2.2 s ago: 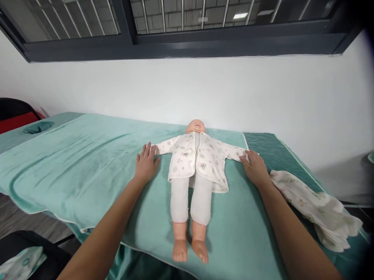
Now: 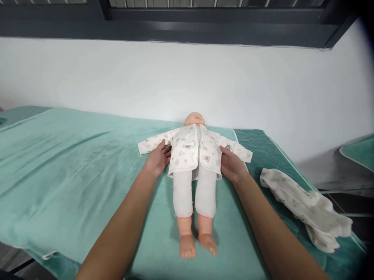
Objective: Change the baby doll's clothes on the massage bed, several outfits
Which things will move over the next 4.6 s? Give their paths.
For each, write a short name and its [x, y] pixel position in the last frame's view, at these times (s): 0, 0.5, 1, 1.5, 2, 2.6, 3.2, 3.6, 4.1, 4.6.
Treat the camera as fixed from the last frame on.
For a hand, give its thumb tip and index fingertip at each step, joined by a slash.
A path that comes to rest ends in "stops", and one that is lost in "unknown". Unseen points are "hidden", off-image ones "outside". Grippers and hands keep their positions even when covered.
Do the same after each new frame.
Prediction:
left hand: [167, 139]/[172, 143] [172, 148]/[170, 145] [175, 176]/[174, 157] [172, 170]/[172, 161] [165, 162]/[165, 163] [172, 168]/[168, 153] [165, 162]/[165, 162] [173, 167]/[170, 155] [147, 157]/[147, 162] [142, 159]/[140, 159]
right hand: [218, 146]/[211, 144] [218, 164]/[215, 156] [243, 152]/[248, 150] [220, 161]/[222, 155] [221, 162]/[220, 162] [221, 162]/[228, 154] [235, 162]/[232, 157] [225, 165]/[224, 160] [227, 163]/[226, 161] [224, 164]/[222, 165]

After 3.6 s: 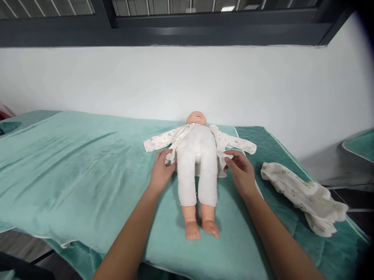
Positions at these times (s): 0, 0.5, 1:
left hand: [177, 162]/[174, 151] [153, 152]/[154, 157] [149, 154]/[146, 155]

